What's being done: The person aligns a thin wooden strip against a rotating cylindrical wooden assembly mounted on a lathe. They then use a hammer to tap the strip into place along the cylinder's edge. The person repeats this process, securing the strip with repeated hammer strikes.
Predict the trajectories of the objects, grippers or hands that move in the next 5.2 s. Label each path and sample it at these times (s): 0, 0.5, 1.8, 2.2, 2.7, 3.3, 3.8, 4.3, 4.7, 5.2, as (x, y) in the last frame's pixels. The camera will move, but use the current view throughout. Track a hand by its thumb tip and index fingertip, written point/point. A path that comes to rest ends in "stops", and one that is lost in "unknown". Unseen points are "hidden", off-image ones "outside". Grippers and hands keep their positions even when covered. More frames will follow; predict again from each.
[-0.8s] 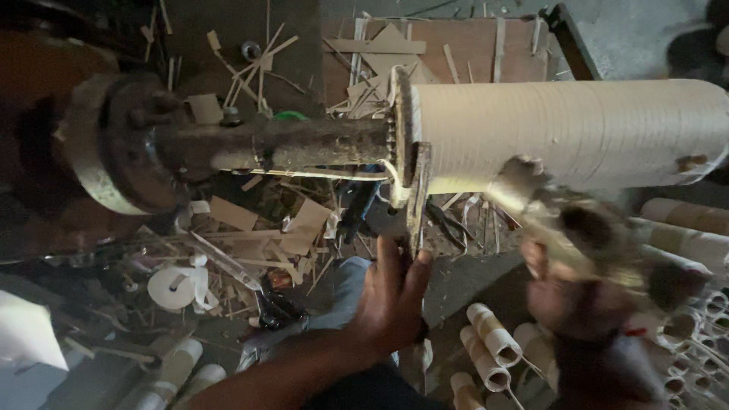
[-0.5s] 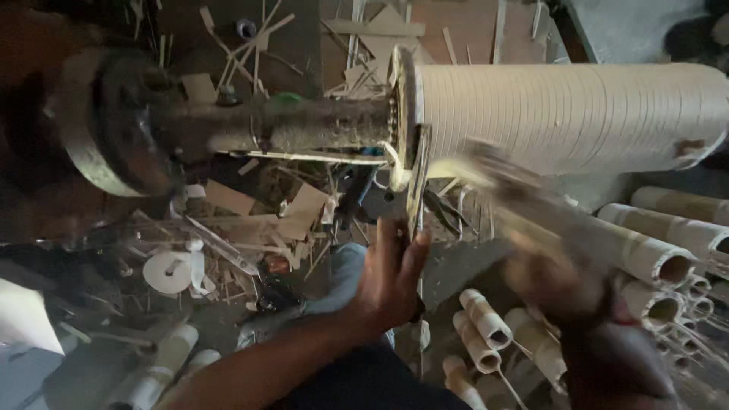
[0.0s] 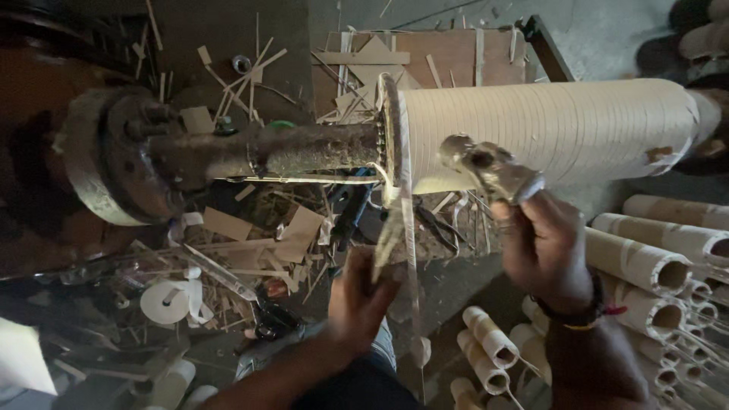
ball-peen hammer: (499, 182) (476, 181) (450, 278) (466, 343) (447, 340) (436, 303) (433, 366) (457, 343) (418, 319) (449, 340)
long flat metal gripping tool: (387, 241) (394, 241) (322, 189) (335, 269) (379, 298) (413, 273) (398, 278) (409, 256) (397, 270) (410, 281)
long thin pale strip: (411, 268) (415, 265) (397, 249) (397, 249) (416, 326) (414, 301) (410, 322) (414, 316) (414, 303) (415, 318)
left hand: (400, 279)/(387, 260) (426, 283)/(413, 274) (330, 219)/(319, 218) (354, 299)/(340, 292) (389, 323)/(386, 316) (385, 299)/(403, 291) (393, 325)/(383, 315) (404, 306)/(399, 302) (399, 310)/(406, 294) (396, 316)/(386, 302)
right hand: (507, 208)/(502, 188) (478, 199)/(480, 165) (432, 273)/(425, 265) (452, 336)/(452, 330) (427, 333)/(435, 313) (416, 301)/(422, 279) (409, 355)/(429, 339) (428, 328)/(437, 312) (411, 317)/(407, 303) (430, 331)/(440, 322)

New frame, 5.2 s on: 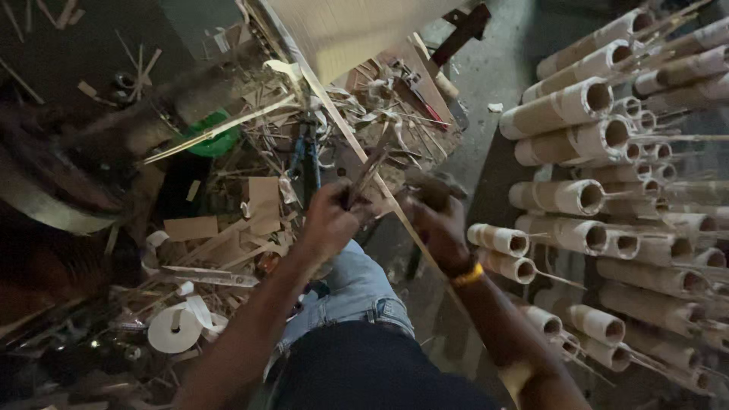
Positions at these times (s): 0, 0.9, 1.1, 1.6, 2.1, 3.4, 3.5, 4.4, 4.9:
ball-peen hammer: (431, 203) (401, 204) (401, 210) (421, 187) (443, 213) (418, 202) (420, 196) (422, 200) (407, 198)
long flat metal gripping tool: (369, 171) (348, 172) (322, 153) (268, 6) (281, 137) (295, 122) (323, 137) (358, 163) (250, 50)
long thin pale strip: (393, 203) (387, 193) (380, 189) (383, 199) (392, 208) (386, 200) (389, 202) (387, 196) (371, 185)
left hand: (375, 207)/(361, 202) (373, 199)/(370, 186) (348, 175)/(340, 175) (255, 17)/outside (303, 130)/(293, 132) (323, 161)/(319, 157) (345, 170)/(332, 168) (384, 193)/(371, 193) (262, 71)/(252, 95)
right hand: (411, 205)/(415, 194) (397, 191)/(386, 190) (384, 199)/(377, 192) (407, 185)/(404, 166) (421, 218)/(419, 203) (397, 202)/(400, 198) (395, 205)/(395, 197) (406, 213)/(404, 196) (380, 201)/(382, 192)

